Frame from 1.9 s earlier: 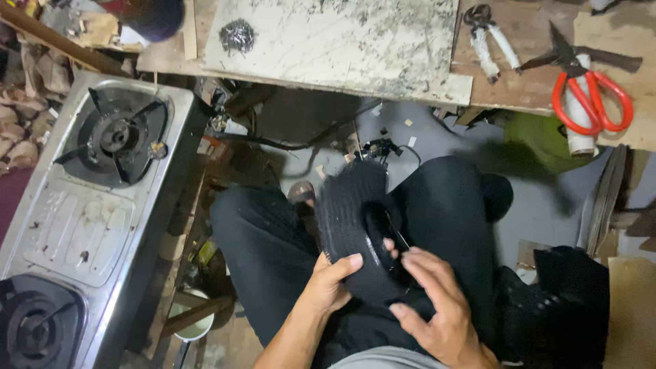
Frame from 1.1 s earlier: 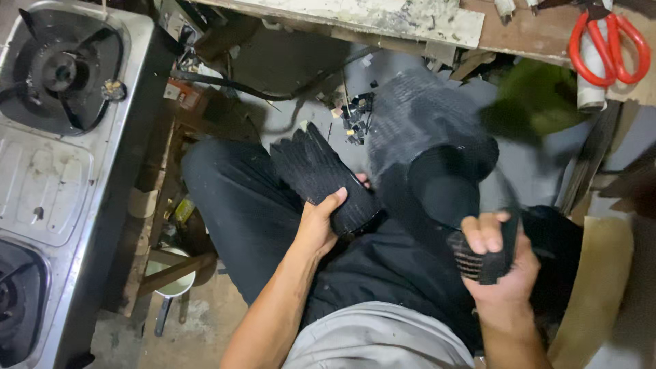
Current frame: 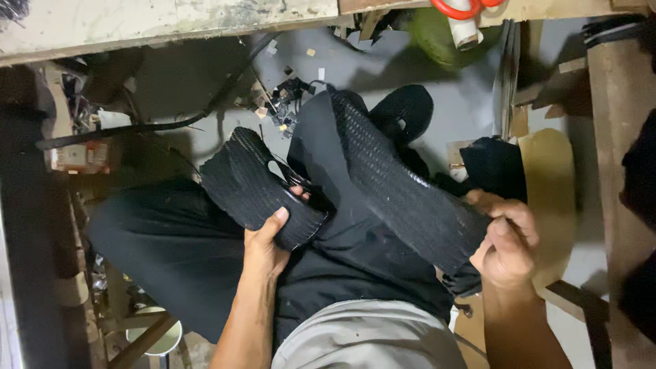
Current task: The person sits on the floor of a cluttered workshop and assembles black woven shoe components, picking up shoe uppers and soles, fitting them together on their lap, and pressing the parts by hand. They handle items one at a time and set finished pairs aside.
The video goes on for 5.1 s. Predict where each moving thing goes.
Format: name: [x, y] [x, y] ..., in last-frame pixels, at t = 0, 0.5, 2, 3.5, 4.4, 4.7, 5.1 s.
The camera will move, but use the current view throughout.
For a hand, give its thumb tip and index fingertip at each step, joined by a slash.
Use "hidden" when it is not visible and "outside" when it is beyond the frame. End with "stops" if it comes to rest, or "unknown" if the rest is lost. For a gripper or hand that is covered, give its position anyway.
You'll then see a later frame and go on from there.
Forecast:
stack of black woven shoe uppers: [261, 192] [263, 188] [228, 181] [243, 179] [256, 192] [269, 197] [264, 200]
black woven shoe upper: [402, 190] [389, 186] [306, 172] [339, 189] [454, 124] [416, 137] [405, 122]
left hand: [285, 213]/[288, 191] [290, 212]/[293, 190] [275, 189]/[291, 167] [248, 192]/[267, 172] [261, 200]/[270, 180] [270, 201]/[283, 189] [260, 205]/[275, 194]
right hand: [499, 229]/[494, 218] [498, 218]/[483, 210] [407, 208]/[391, 166] [420, 215]/[413, 190] [460, 188]/[465, 173] [409, 164]/[413, 156] [378, 150]/[379, 147]

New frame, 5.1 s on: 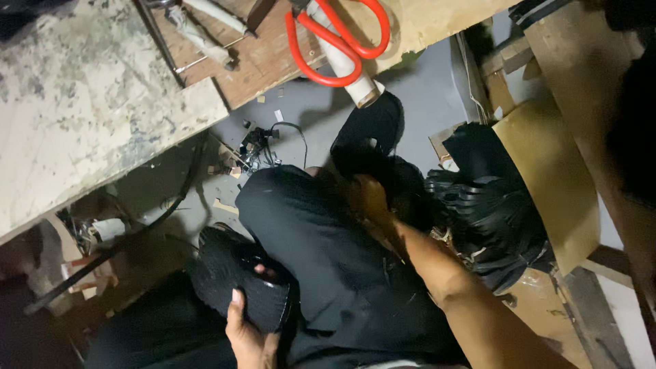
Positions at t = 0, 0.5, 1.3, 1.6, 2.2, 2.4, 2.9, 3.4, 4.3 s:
black woven shoe upper: [367, 138] [367, 138] [357, 153] [360, 153] [363, 150] [363, 150] [359, 151] [350, 147] [351, 146]
left hand: [236, 292]/[252, 269] [234, 292]/[252, 270] [229, 286]/[246, 265] [230, 287]/[244, 268] [230, 292]/[248, 274] [230, 292]/[249, 271] [230, 288]/[246, 275] [229, 289]/[248, 272] [227, 298]/[235, 277]
right hand: [349, 178]/[351, 172] [346, 168]/[348, 167] [349, 129]/[358, 109] [350, 165]/[356, 154] [334, 170]/[349, 149] [331, 160]/[351, 133] [333, 181]/[350, 149] [344, 112]/[363, 88] [348, 138]/[355, 127]

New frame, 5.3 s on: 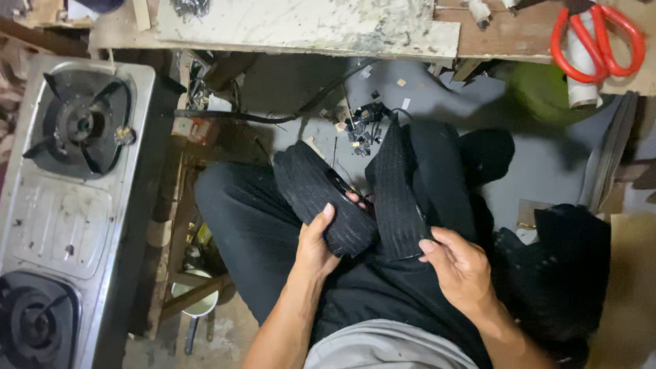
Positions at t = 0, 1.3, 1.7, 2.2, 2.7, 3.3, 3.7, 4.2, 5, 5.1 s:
stack of black woven shoe uppers: [323, 200] [310, 191] [311, 197] [311, 225] [309, 215] [324, 226] [377, 225] [347, 207] [338, 211] [337, 211]
black woven shoe upper: [397, 195] [398, 211] [394, 209] outside outside outside hidden hidden hidden hidden
black woven shoe upper: hidden hidden hidden hidden hidden hidden hidden [429, 208] [477, 208] [477, 211]
left hand: [331, 208]/[346, 198] [325, 214]/[339, 186] [323, 218]/[343, 201] [305, 225]/[317, 201] [308, 216]/[311, 184] [319, 231]/[340, 216] [389, 258]/[396, 232] [362, 238]/[374, 216] [349, 228]/[364, 211] [350, 228]/[365, 211]
right hand: [423, 248]/[428, 234] [435, 247]/[428, 240] [429, 250]/[425, 240] outside outside outside [457, 317]/[477, 283] [457, 269]/[463, 256] [568, 279]/[539, 264] [565, 281]/[541, 259]

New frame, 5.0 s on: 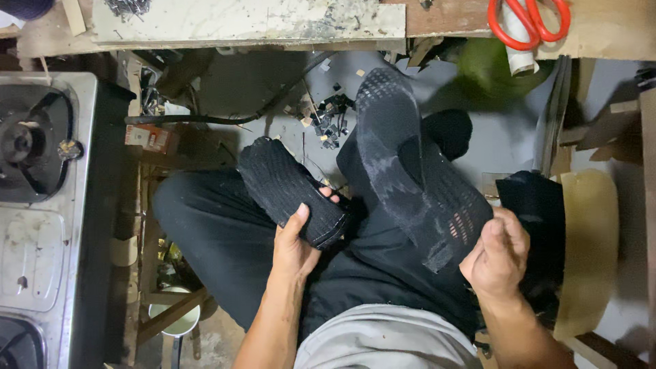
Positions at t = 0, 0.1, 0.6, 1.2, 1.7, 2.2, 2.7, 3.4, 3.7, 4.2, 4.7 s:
stack of black woven shoe uppers: [292, 193] [291, 193] [289, 205] [289, 215] [296, 215] [309, 201] [304, 199] [280, 199] [281, 200] [285, 202] [275, 210]
black woven shoe upper: [418, 174] [419, 177] [472, 185] [426, 228] [433, 222] hidden hidden hidden hidden hidden hidden
black woven shoe upper: hidden hidden hidden hidden hidden hidden hidden [357, 192] [347, 194] [372, 191] [349, 198]
left hand: [304, 207]/[317, 190] [304, 207]/[318, 190] [290, 222]/[310, 206] [280, 226]/[295, 210] [263, 221]/[296, 205] [290, 217]/[341, 207] [325, 224]/[338, 211] [280, 208]/[300, 189] [287, 208]/[305, 189] [292, 206]/[308, 190] [285, 225]/[313, 200]
right hand: [497, 223]/[476, 215] [495, 225]/[476, 211] [524, 219]/[517, 214] [421, 266]/[422, 263] [433, 243]/[433, 235] [361, 252]/[369, 232] [357, 249]/[363, 235] [407, 245]/[410, 234] [405, 256]/[408, 247] [451, 238]/[447, 239] [409, 224]/[402, 217]

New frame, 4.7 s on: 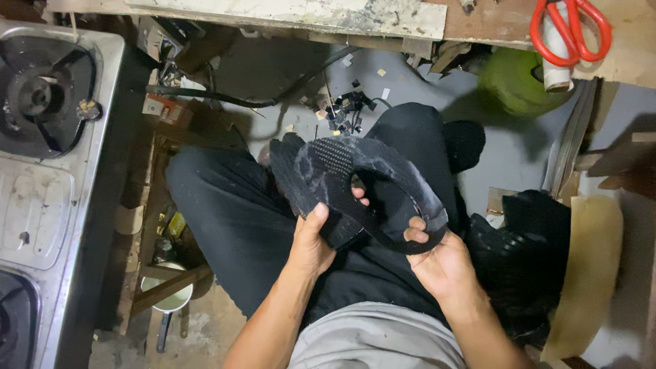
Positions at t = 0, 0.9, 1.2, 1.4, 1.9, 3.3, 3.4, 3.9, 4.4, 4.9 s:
stack of black woven shoe uppers: [308, 190] [306, 203] [302, 214] [308, 204] [303, 207] [378, 219] [375, 217] [355, 212] [329, 207] [328, 213]
black woven shoe upper: [374, 190] [402, 225] [655, 346] outside outside hidden hidden hidden hidden hidden
black woven shoe upper: hidden hidden hidden hidden hidden hidden hidden [446, 202] [460, 205] [485, 206]
left hand: [317, 206]/[344, 185] [320, 223]/[336, 210] [296, 216]/[317, 198] [295, 206]/[318, 194] [296, 209]/[315, 194] [389, 257]/[387, 228] [378, 252]/[381, 225] [340, 226]/[340, 203] [323, 224]/[322, 201] [322, 228]/[325, 206]
right hand: [432, 223]/[426, 215] [507, 259]/[489, 241] outside outside outside [434, 291]/[444, 271] [435, 283]/[443, 269] [497, 255]/[502, 241] [571, 270]/[549, 265] [562, 263]/[556, 250]

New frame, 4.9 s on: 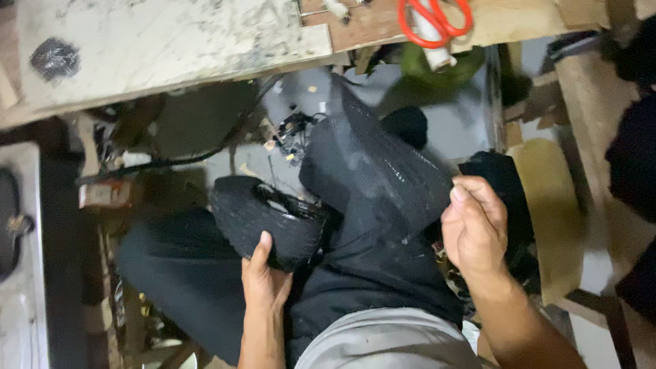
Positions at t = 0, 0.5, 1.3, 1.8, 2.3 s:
stack of black woven shoe uppers: [269, 222] [271, 227] [265, 238] [255, 249] [280, 194]
black woven shoe upper: [384, 169] [426, 166] [397, 136] [386, 140] [391, 109]
left hand: [264, 237]/[266, 218] [280, 240]/[278, 226] [267, 252]/[269, 242] [255, 260]/[254, 252] [288, 215]/[279, 199]
right hand: [462, 193]/[454, 185] [422, 192]/[423, 183] [364, 158]/[371, 155] [382, 138]/[398, 122] [400, 161]/[395, 148]

